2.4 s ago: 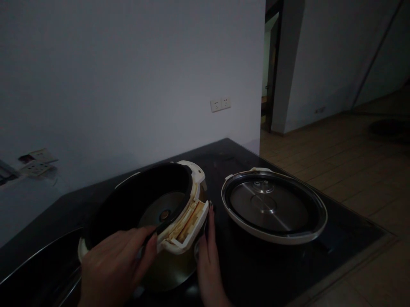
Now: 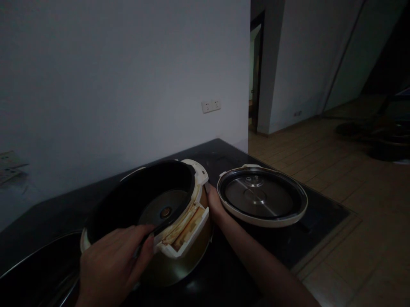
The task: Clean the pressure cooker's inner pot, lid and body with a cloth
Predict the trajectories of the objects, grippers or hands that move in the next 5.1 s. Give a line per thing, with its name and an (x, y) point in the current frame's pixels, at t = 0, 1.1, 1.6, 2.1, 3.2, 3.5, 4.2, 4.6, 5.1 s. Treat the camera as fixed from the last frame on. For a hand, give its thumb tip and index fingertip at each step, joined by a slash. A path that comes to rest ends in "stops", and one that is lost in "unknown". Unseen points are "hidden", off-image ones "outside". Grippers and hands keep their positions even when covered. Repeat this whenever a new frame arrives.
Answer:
gold and white pressure cooker body: (151, 222) (148, 223) (152, 223) (152, 224) (163, 224) (152, 223) (156, 219) (159, 214) (158, 210)
black and white cleaning cloth: hidden hidden hidden (209, 198) hidden hidden (204, 203) (201, 200) (199, 197)
left hand: (149, 238)/(152, 233) (149, 237)/(153, 233) (149, 236)/(153, 235) (131, 243)/(145, 233) (120, 265)/(123, 243) (133, 252)/(131, 235) (158, 227)/(153, 218) (179, 206)/(171, 204) (183, 194)/(175, 196)
right hand: (205, 180)/(198, 182) (197, 244)/(207, 219) unknown

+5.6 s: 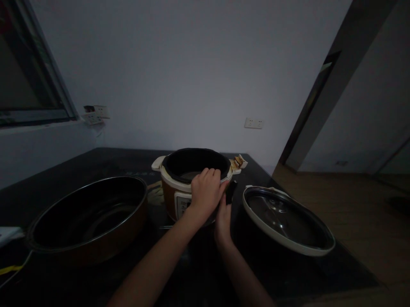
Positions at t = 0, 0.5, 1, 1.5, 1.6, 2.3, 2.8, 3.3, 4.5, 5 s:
black and white cleaning cloth: (230, 191) (228, 216) (239, 240) (258, 262) (262, 264) (263, 265) (258, 259) (265, 260) (250, 283) (263, 278)
left hand: (225, 182)/(219, 180) (227, 179)/(223, 169) (238, 245)/(246, 223) (243, 279)/(252, 277) (247, 279)/(254, 276) (257, 266)/(258, 251) (252, 235)/(255, 236) outside/(274, 280) (238, 246)/(234, 256) (244, 249)/(236, 242)
right hand: (224, 195)/(229, 186) (228, 213)/(228, 203) (248, 247)/(243, 234) (282, 292)/(272, 270) (287, 283)/(279, 268) (269, 263)/(264, 255) (264, 288)/(259, 276) (307, 302)/(295, 285) (283, 300)/outside (295, 289)/outside

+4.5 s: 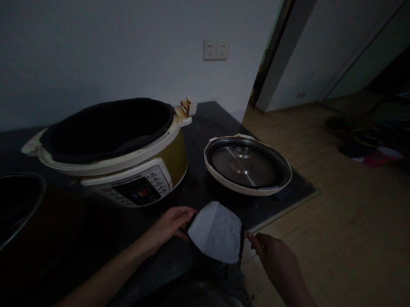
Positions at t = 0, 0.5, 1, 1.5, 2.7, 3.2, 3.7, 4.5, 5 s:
black and white cleaning cloth: (217, 232) (226, 228) (233, 216) (226, 212) (234, 209) hidden hidden hidden hidden
copper-colored inner pot with black interior: (27, 235) (27, 235) (27, 235) (27, 235) (27, 235) (27, 235) (27, 235) (45, 226) outside
left hand: (198, 211)/(200, 215) (206, 210)/(200, 203) (203, 208)/(206, 201) (209, 203)/(217, 199) (243, 252)/(244, 221) (217, 250)/(236, 242) unknown
right hand: (246, 232)/(253, 252) (255, 227)/(256, 246) (262, 218)/(264, 217) (228, 228)/(222, 217) (248, 222)/(242, 207) unknown

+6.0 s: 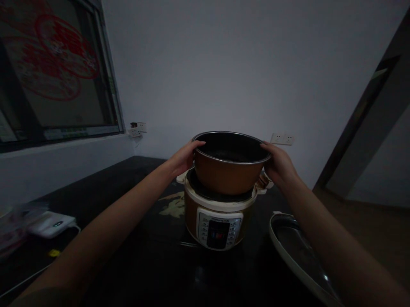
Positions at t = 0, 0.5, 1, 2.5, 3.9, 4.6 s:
copper-colored inner pot with black interior: (231, 163) (223, 172) (221, 178) (220, 181) (218, 185) (209, 183)
left hand: (206, 144)/(208, 145) (200, 163)/(201, 160) (194, 175)/(198, 169) (200, 170)/(199, 163) (198, 169)/(197, 165) (275, 274)/(312, 281)
right hand: (258, 146)/(257, 142) (249, 166)/(246, 162) (250, 177)/(243, 173) (244, 177)/(248, 175) (240, 175)/(249, 182) (394, 292)/(358, 282)

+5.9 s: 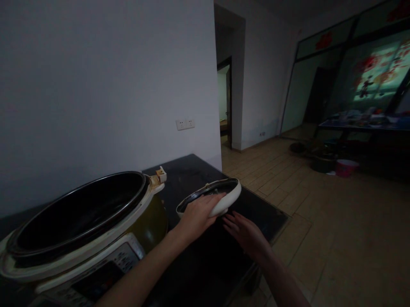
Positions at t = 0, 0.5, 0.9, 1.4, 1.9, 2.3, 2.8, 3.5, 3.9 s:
round white-rimmed pressure cooker lid: (209, 200) (209, 196) (221, 176) (119, 142) (84, 170) (97, 157) (105, 188) (112, 200) (112, 204)
left hand: (215, 216)/(225, 197) (220, 205)/(227, 187) (220, 200)/(218, 168) (1, 204)/outside outside outside outside/(21, 208) outside/(30, 203) outside/(30, 203)
right hand: (235, 216)/(233, 213) (220, 208)/(220, 204) (240, 194)/(244, 183) (116, 133)/(162, 88) (38, 125)/(62, 111) (37, 124)/(58, 124) (55, 165)/(66, 161) (66, 181)/(74, 174) (63, 187)/(73, 178)

